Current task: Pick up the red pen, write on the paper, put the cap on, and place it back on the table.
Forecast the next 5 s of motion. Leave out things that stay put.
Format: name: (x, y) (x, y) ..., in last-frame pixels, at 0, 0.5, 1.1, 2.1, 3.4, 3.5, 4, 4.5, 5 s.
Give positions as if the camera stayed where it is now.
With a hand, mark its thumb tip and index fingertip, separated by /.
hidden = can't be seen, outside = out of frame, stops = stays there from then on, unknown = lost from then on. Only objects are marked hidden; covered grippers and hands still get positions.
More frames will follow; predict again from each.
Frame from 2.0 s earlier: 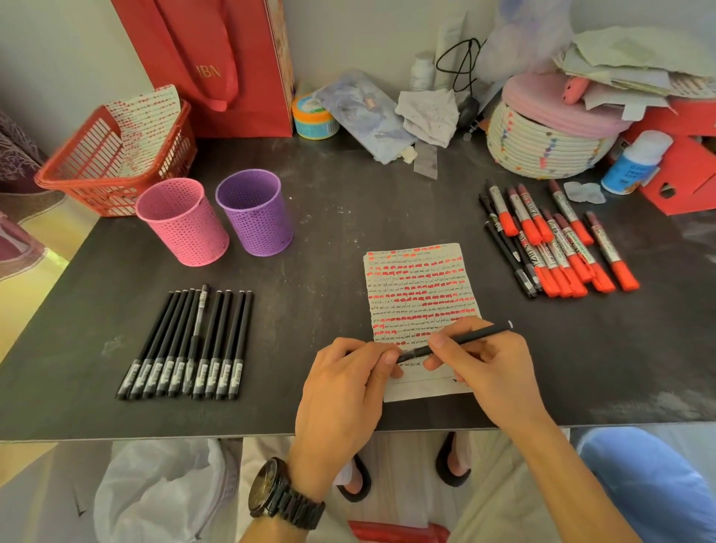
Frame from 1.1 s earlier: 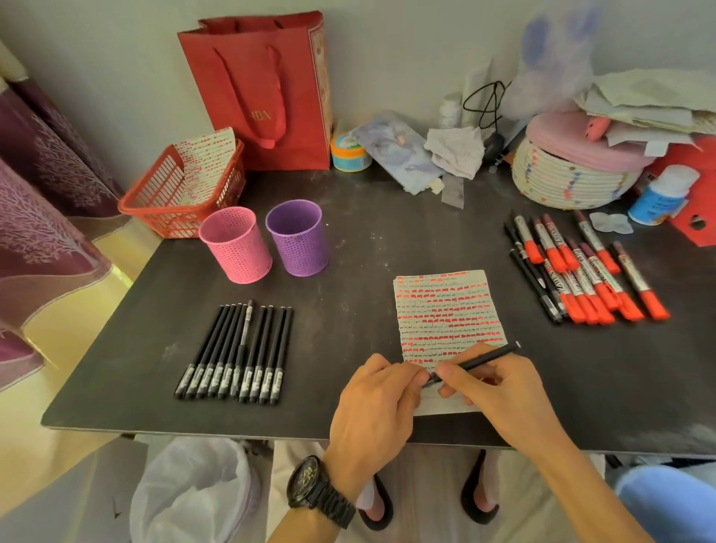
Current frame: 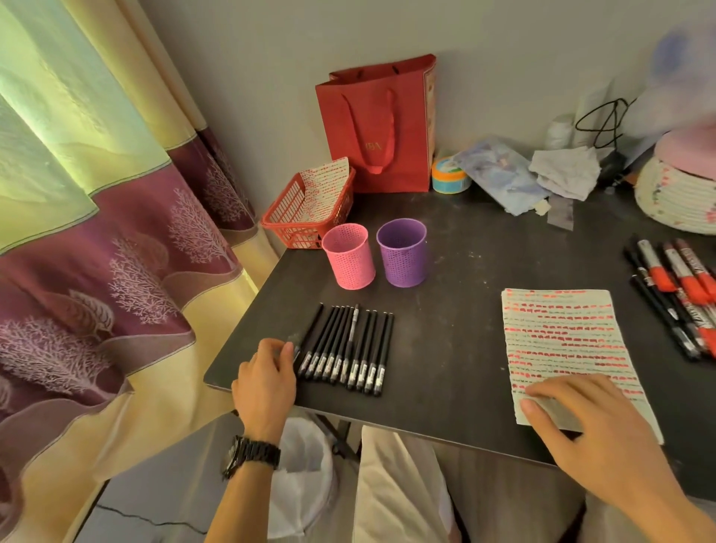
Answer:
black capped pen: (665, 317) (665, 317) (665, 317) (670, 302) (625, 455) (626, 453) (651, 421) (702, 371) (636, 382)
black pen cap with label: hidden hidden hidden (655, 343) (554, 445) (554, 445) (537, 405) (523, 373) (524, 373)
left hand: (287, 345)/(285, 353) (294, 339)/(289, 344) (532, 360)/(526, 326) (528, 360)/(528, 327) (574, 450)/(584, 430) (575, 450)/(583, 433) (570, 409)/(547, 408) (559, 399)/(537, 367) (555, 408)/(533, 366)
right hand: (527, 404)/(527, 396) (530, 410)/(529, 405) (624, 376)/(623, 365) (664, 333)/(642, 338) (596, 439)/(574, 442) (593, 438)/(576, 437) (616, 391)/(599, 404) (642, 343)/(628, 354) (582, 359)/(591, 385)

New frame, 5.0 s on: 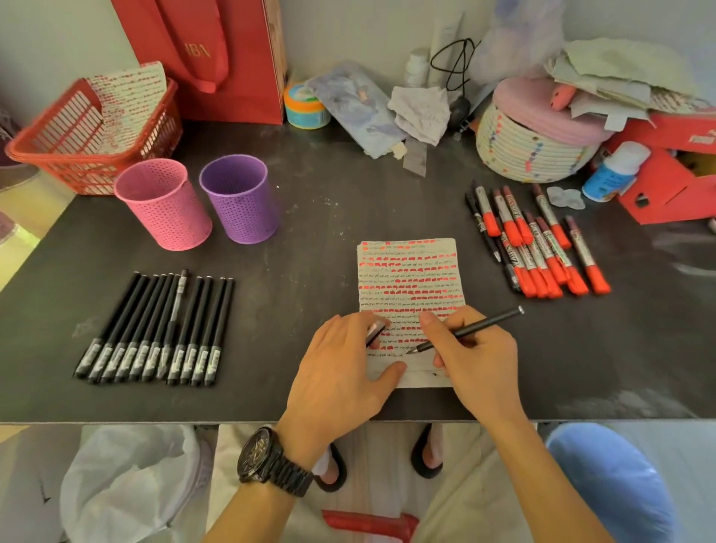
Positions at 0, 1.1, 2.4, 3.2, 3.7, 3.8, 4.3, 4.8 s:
black capped pen: (468, 329) (464, 331) (480, 331) (424, 341) (349, 291) (255, 286) (90, 312) (102, 318)
black pen cap with label: (375, 331) (372, 332) (370, 338) (372, 357) (310, 326) (214, 325) hidden hidden
left hand: (402, 363)/(384, 323) (404, 366)/(382, 324) (384, 341)/(384, 317) (390, 360)/(396, 332) (323, 325)/(328, 312) (217, 327)/(215, 305) (63, 350)/(64, 345) (63, 358)/(75, 347)
right hand: (425, 312)/(432, 338) (427, 319)/(433, 339) (464, 319)/(455, 320) (414, 336)/(408, 331) (405, 348)/(408, 342) (399, 360)/(401, 338) (397, 350)/(402, 328) (396, 348)/(401, 329)

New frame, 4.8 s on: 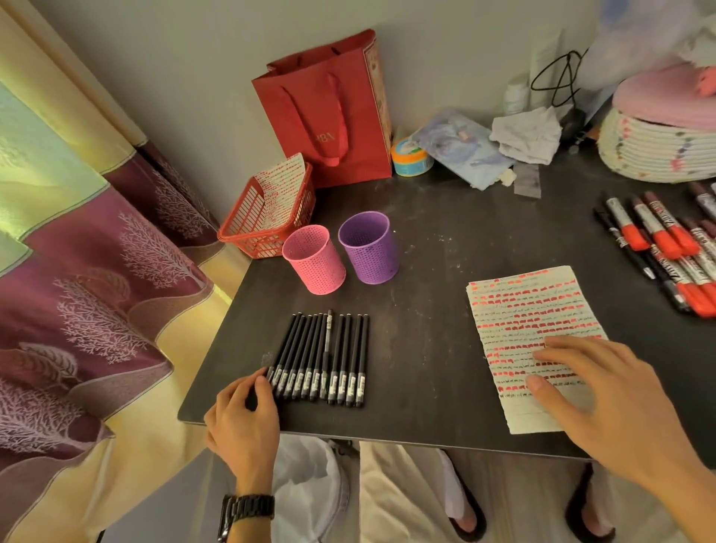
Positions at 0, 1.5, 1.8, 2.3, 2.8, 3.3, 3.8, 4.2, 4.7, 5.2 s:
black retractable pen: (623, 242) (623, 242) (608, 239) (587, 272) (672, 332) outside outside (678, 335) (625, 363) (627, 365)
left hand: (259, 380)/(264, 372) (504, 335)/(499, 303) (504, 333)/(498, 301) (499, 334)/(496, 304) (502, 338)/(498, 308) (502, 338)/(497, 309) (502, 338)/(497, 308) (529, 351)/(502, 306) stops
right hand: (533, 377)/(535, 358) (617, 259)/(645, 245) (628, 266)/(646, 248) (618, 305)/(617, 309) (649, 325)/(641, 330) outside outside outside/(630, 310) (566, 343)/(576, 360) (577, 354)/(591, 372)

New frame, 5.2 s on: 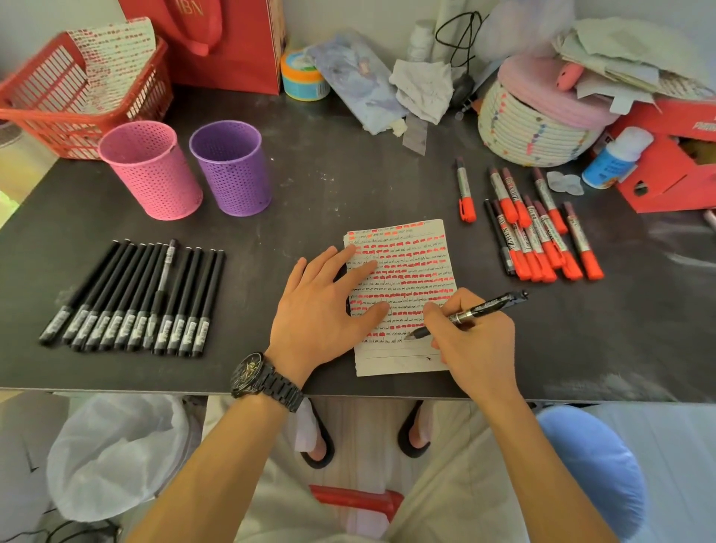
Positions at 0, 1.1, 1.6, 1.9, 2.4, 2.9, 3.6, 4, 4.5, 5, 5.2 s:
black retractable pen: (467, 315) (508, 312) (527, 332) (558, 356) (671, 489) (578, 518) (568, 460) (558, 442) hidden hidden hidden
black pen cap with label: (508, 261) (508, 261) (508, 261) (508, 261) (508, 261) (508, 261) (508, 261) (508, 261) (508, 261) (486, 282) (477, 292)
left hand: (388, 300)/(372, 256) (389, 298)/(374, 252) (384, 301)/(372, 255) (376, 299)/(371, 257) (419, 294)/(421, 270) (631, 384)/(655, 357) (617, 367)/(643, 351) (618, 367)/(648, 352) (483, 279)/(492, 255) (336, 287)/(337, 255) (340, 287)/(335, 249)
right hand: (429, 305)/(437, 321) (519, 261)/(494, 299) (606, 285)/(545, 336) (631, 317)/(585, 360) outside/(684, 462) (578, 509)/(567, 508) (551, 471)/(547, 479) (540, 474)/(553, 467) (697, 431)/(703, 417) (493, 240)/(501, 227) (480, 236)/(501, 228)

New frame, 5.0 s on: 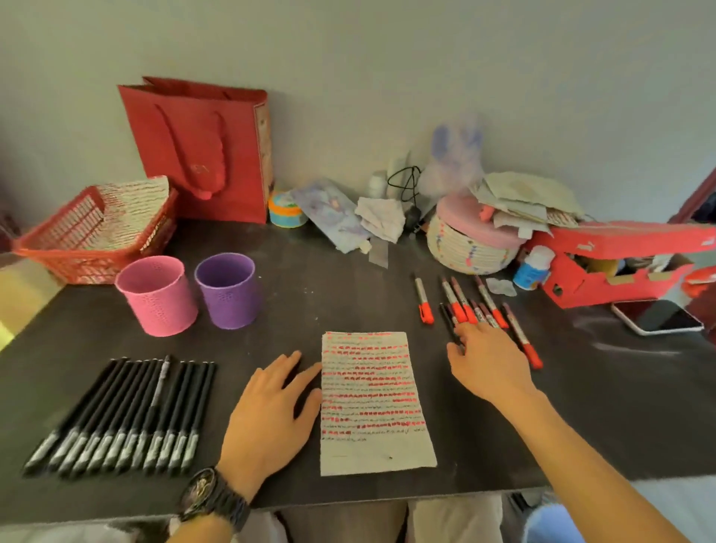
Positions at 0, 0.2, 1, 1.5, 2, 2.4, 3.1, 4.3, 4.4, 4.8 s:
black capped pen: (451, 326) (448, 324) (433, 410) (423, 466) (470, 415) (423, 408) (416, 412) (417, 412) (419, 410) (433, 404)
black pen cap with label: (447, 377) (440, 387) (405, 434) (370, 484) (322, 414) (344, 415) stops
left hand: (318, 391)/(318, 361) (321, 391)/(316, 355) (342, 403)/(343, 373) (381, 488)/(376, 478) (344, 427)/(326, 420) (372, 449)/(349, 406) (372, 448)/(348, 408) (372, 448)/(348, 408) (371, 448)/(348, 408) (347, 412)/(353, 408)
right hand: (448, 340)/(454, 327) (438, 335)/(454, 327) (428, 414)/(425, 411) (391, 461)/(390, 472) (422, 388)/(421, 403) (386, 397)/(397, 419) (384, 405)/(396, 425) (388, 404)/(401, 425) (388, 402)/(400, 422) (398, 377)/(398, 391)

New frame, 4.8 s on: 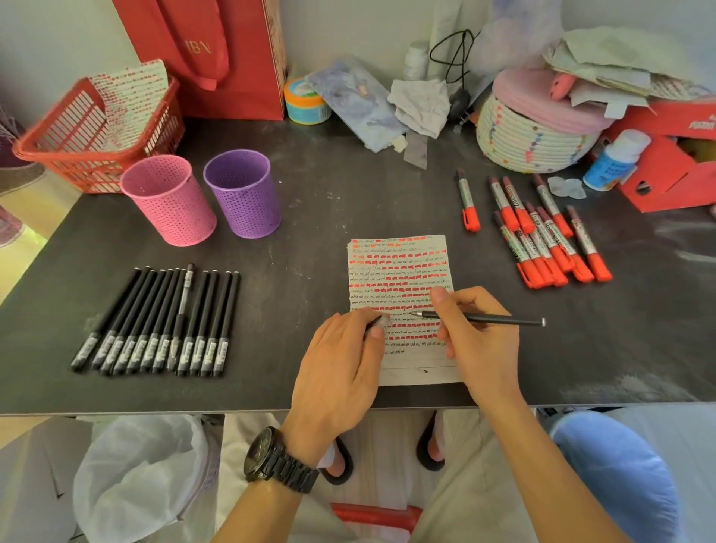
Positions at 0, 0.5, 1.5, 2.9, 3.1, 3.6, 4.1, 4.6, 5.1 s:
black capped pen: (478, 318) (472, 313) (463, 324) (297, 298) (262, 320) (260, 306) (238, 299) (236, 323) (236, 323)
black pen cap with label: (377, 322) (376, 325) (381, 328) hidden hidden hidden hidden (232, 355) (232, 355)
left hand: (379, 323)/(386, 320) (383, 328)/(385, 303) (384, 332)/(390, 312) (287, 328)/(278, 320) (246, 351)/(238, 334) (265, 325)/(248, 331) (240, 321)/(232, 286) (332, 290)/(322, 248) (389, 301)/(387, 266)
right hand: (439, 288)/(437, 303) (452, 303)/(442, 310) (437, 322)/(432, 320) (404, 335)/(403, 321) (392, 338)/(400, 319) (388, 339)/(398, 321) (389, 341)/(399, 326) (401, 320)/(400, 313) (457, 218)/(455, 208)

